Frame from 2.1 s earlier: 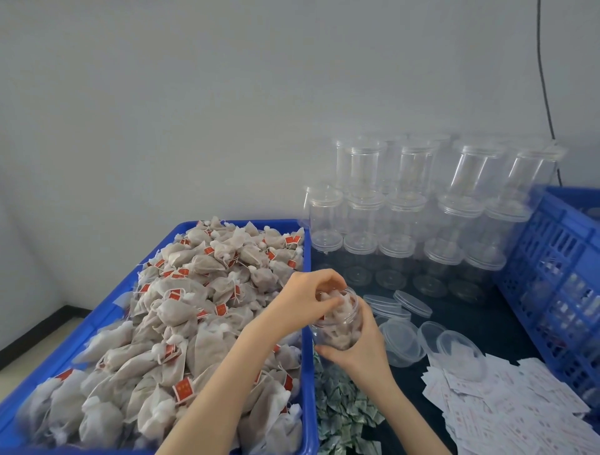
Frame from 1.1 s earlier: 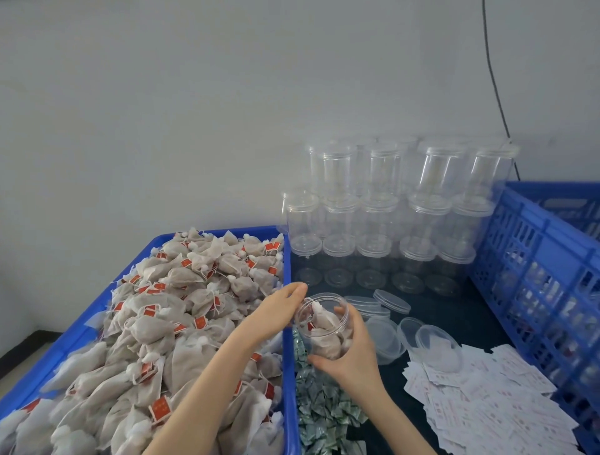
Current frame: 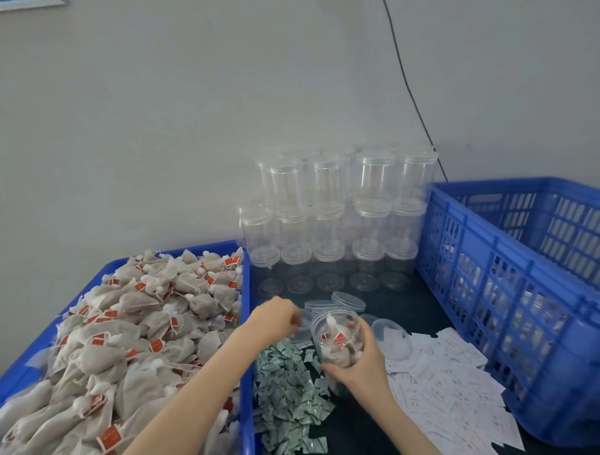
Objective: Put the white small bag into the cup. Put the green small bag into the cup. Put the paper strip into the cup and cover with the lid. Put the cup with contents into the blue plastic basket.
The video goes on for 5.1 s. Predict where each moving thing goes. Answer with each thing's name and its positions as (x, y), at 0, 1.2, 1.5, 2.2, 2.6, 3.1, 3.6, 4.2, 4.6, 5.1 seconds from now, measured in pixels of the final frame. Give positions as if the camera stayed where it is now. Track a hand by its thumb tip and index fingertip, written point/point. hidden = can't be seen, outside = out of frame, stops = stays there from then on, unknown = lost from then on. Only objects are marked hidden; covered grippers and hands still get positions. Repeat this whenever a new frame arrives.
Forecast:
clear plastic jar: (338, 345) (358, 347) (371, 345) (460, 320) (461, 320) (457, 321) (444, 325) (430, 312) (412, 300) (430, 259)
white tea bag with red tag: (335, 334) (355, 335) (383, 329) (457, 311) (457, 311) (453, 312) (442, 315) hidden hidden hidden
small green packet: hidden (348, 307) (376, 309) (448, 316) (448, 315) (444, 317) (433, 320) hidden hidden hidden
white printed paper slip: hidden hidden hidden hidden hidden (424, 368) (397, 292) (423, 295) (416, 292) (442, 249)
left hand: (297, 324)/(302, 322) (350, 306)/(350, 305) (360, 317)/(367, 315) (425, 384)/(417, 374) (437, 381)/(430, 371) (430, 388)/(429, 377) (394, 289)/(399, 286) (419, 279)/(414, 254) (420, 307)/(413, 268) (426, 261)/(400, 225)
right hand: (318, 373)/(342, 322) (336, 372)/(360, 322) (347, 370)/(373, 316) (428, 339)/(469, 296) (431, 341)/(468, 298) (429, 342)/(465, 296) (416, 345)/(453, 300) (404, 330)/(434, 290) (410, 273)/(428, 245) (403, 237)/(420, 215)

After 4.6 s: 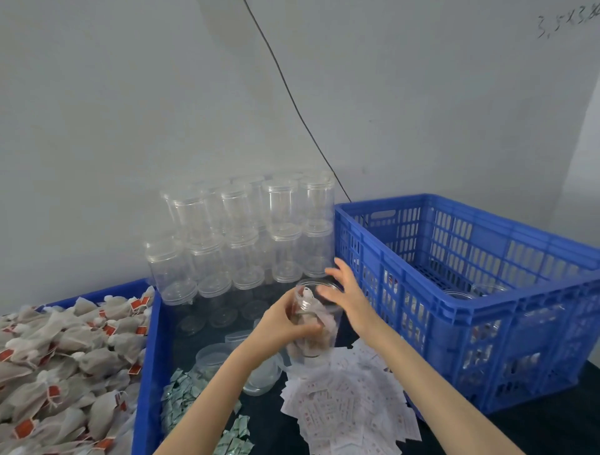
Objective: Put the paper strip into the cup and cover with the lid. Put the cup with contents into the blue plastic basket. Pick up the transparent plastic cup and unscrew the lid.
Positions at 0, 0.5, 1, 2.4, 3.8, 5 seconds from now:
clear plastic jar: (314, 319) (326, 278) (410, 204) hidden hidden hidden
clear plastic jar: (195, 220) (195, 220) (195, 220) (195, 220) (191, 221) (236, 290)
clear plastic screw lid: (189, 198) (189, 198) (189, 198) (189, 198) (186, 197) (231, 261)
white printed paper slip: (317, 311) (335, 268) (421, 205) hidden hidden hidden
left hand: (321, 325)/(313, 288) (322, 281)/(300, 249) (347, 277)/(357, 269) (318, 280)/(330, 273) (204, 223)/(150, 210) (245, 307)/(235, 277)
right hand: (308, 294)/(328, 264) (298, 261)/(316, 237) (391, 186)/(416, 179) (384, 281)/(380, 264) (213, 258)/(207, 242) (223, 285)/(235, 267)

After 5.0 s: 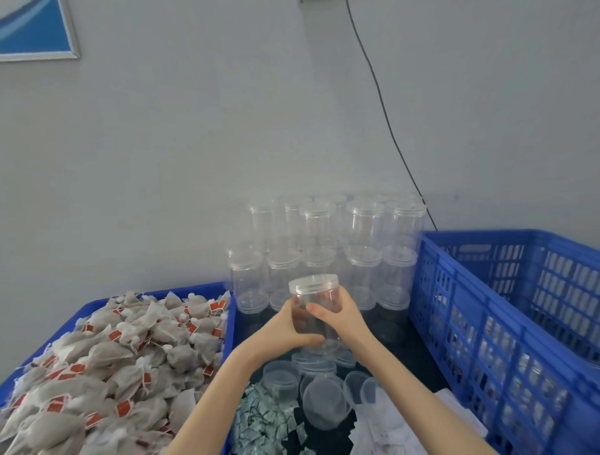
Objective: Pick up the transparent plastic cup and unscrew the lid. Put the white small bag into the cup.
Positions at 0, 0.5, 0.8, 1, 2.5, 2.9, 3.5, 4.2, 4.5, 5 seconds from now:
clear plastic jar: (316, 314) (320, 393) (320, 379) (321, 379) (323, 390) (319, 376) (317, 380) (342, 382) (325, 386) (300, 377)
clear plastic screw lid: (314, 283) (313, 349) (313, 336) (314, 333) (318, 344) (313, 337) (306, 338) (280, 359) (282, 365) (266, 365)
left hand: (328, 337)/(317, 300) (323, 354)/(325, 319) (318, 338)/(319, 313) (314, 329)/(314, 308) (321, 351)/(318, 319) (332, 342)/(306, 320) (320, 336)/(304, 319) (295, 356)/(275, 346) (297, 360)/(279, 354) (255, 325)/(258, 323)
right hand: (305, 307)/(316, 289) (305, 382)/(301, 348) (306, 369)/(307, 334) (303, 366)/(309, 334) (312, 374)/(306, 344) (292, 372)/(325, 324) (292, 396)/(312, 335) (322, 384)/(347, 345) (306, 383)/(332, 344) (280, 374)/(305, 335)

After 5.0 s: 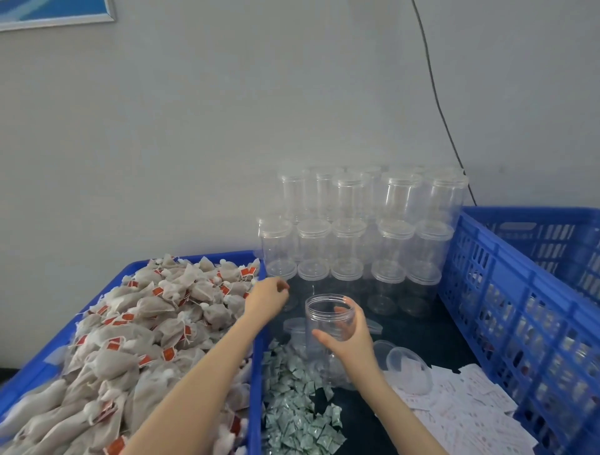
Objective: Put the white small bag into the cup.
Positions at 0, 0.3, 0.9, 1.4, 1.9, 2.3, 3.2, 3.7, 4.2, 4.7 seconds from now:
clear plastic jar: (330, 339) (308, 349) (288, 357) (284, 356) (288, 349) (288, 351) (281, 360) (286, 360) stops
white tea bag with red tag: hidden (207, 293) (245, 266) (280, 263) (286, 344) (286, 358) hidden hidden hidden hidden
white tea bag with red tag: hidden hidden hidden hidden hidden hidden (261, 306) (283, 361) stops
left hand: (285, 289)/(287, 288) (222, 320)/(222, 303) (234, 264)/(238, 259) (273, 261)/(276, 252) (288, 319)/(294, 317) (229, 367)/(226, 349) (259, 289)/(263, 284) (276, 319)/(280, 317) (250, 375)/(254, 357) (251, 290)/(257, 287)
right hand: (311, 335)/(336, 301) (286, 351)/(313, 309) (267, 363)/(295, 312) (262, 364)/(288, 313) (263, 361)/(292, 307) (265, 363)/(295, 310) (259, 373)/(286, 322) (261, 374)/(293, 320) stops

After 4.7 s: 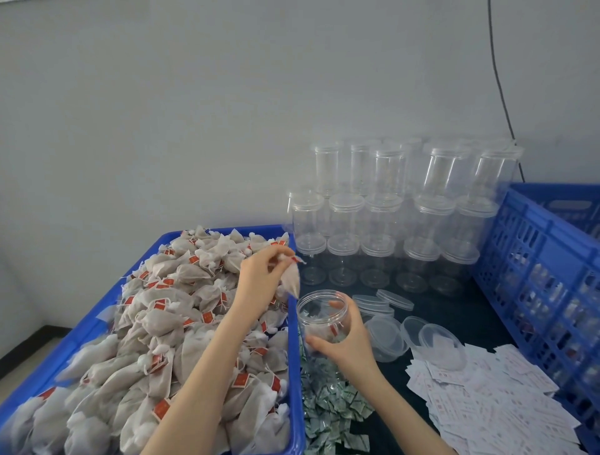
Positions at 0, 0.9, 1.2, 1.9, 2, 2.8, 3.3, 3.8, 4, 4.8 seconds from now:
clear plastic jar: (324, 329) (326, 331) (327, 332) (321, 331) (321, 331) (321, 333) (321, 334) (328, 326) (333, 326) (403, 343)
white tea bag with red tag: (290, 276) (326, 337) (327, 337) hidden hidden hidden hidden hidden hidden hidden
white tea bag with red tag: hidden hidden hidden (292, 264) (307, 272) (323, 339) (324, 341) hidden hidden hidden
white tea bag with red tag: hidden hidden hidden hidden hidden hidden hidden (328, 317) (334, 320) (402, 328)
left hand: (289, 259)/(296, 255) (277, 309)/(278, 306) (278, 338)/(279, 327) (290, 263)/(291, 250) (306, 273)/(307, 257) (264, 339)/(258, 322) (267, 282)/(265, 271) (331, 315)/(341, 313) (333, 314)/(346, 315) (341, 359)/(343, 348)
right hand: (302, 341)/(330, 294) (303, 347)/(332, 296) (305, 347)/(334, 296) (300, 348)/(327, 297) (299, 346)/(326, 295) (301, 350)/(327, 299) (300, 352)/(328, 300) (303, 345)/(330, 298) (308, 348)/(336, 298) (376, 348)/(410, 306)

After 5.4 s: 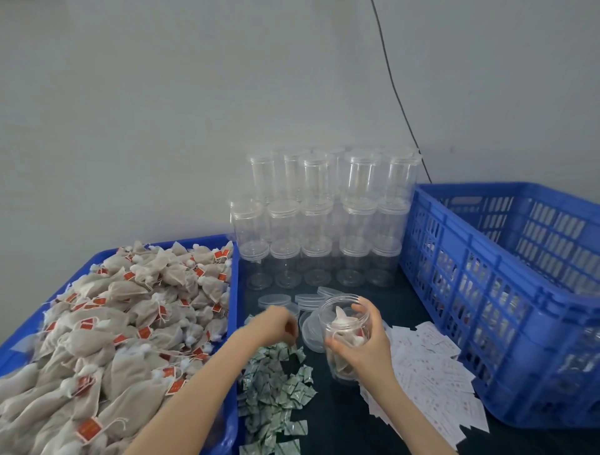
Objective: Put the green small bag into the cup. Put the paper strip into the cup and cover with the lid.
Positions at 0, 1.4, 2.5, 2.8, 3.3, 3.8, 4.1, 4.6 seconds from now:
clear plastic jar: (346, 338) (437, 307) (443, 309) (433, 311) (422, 298) (397, 257) (419, 249) (519, 171)
white tea bag with red tag: (344, 324) (435, 297) (442, 299) (431, 303) hidden hidden hidden hidden
white printed paper slip: hidden hidden (405, 316) (415, 268) (413, 284) hidden hidden hidden
left hand: (292, 340)/(294, 337) (406, 352)/(395, 337) (397, 312)/(401, 314) (398, 260)/(401, 261) (418, 262)/(408, 239) (408, 275)/(396, 228) (434, 264)/(419, 223) (457, 225)/(469, 213)
right hand: (323, 345)/(350, 303) (413, 310)/(449, 276) (418, 312)/(457, 277) (408, 315)/(443, 279) (395, 295)/(428, 262) (387, 241)/(418, 200) (399, 225)/(420, 208) (518, 140)/(546, 155)

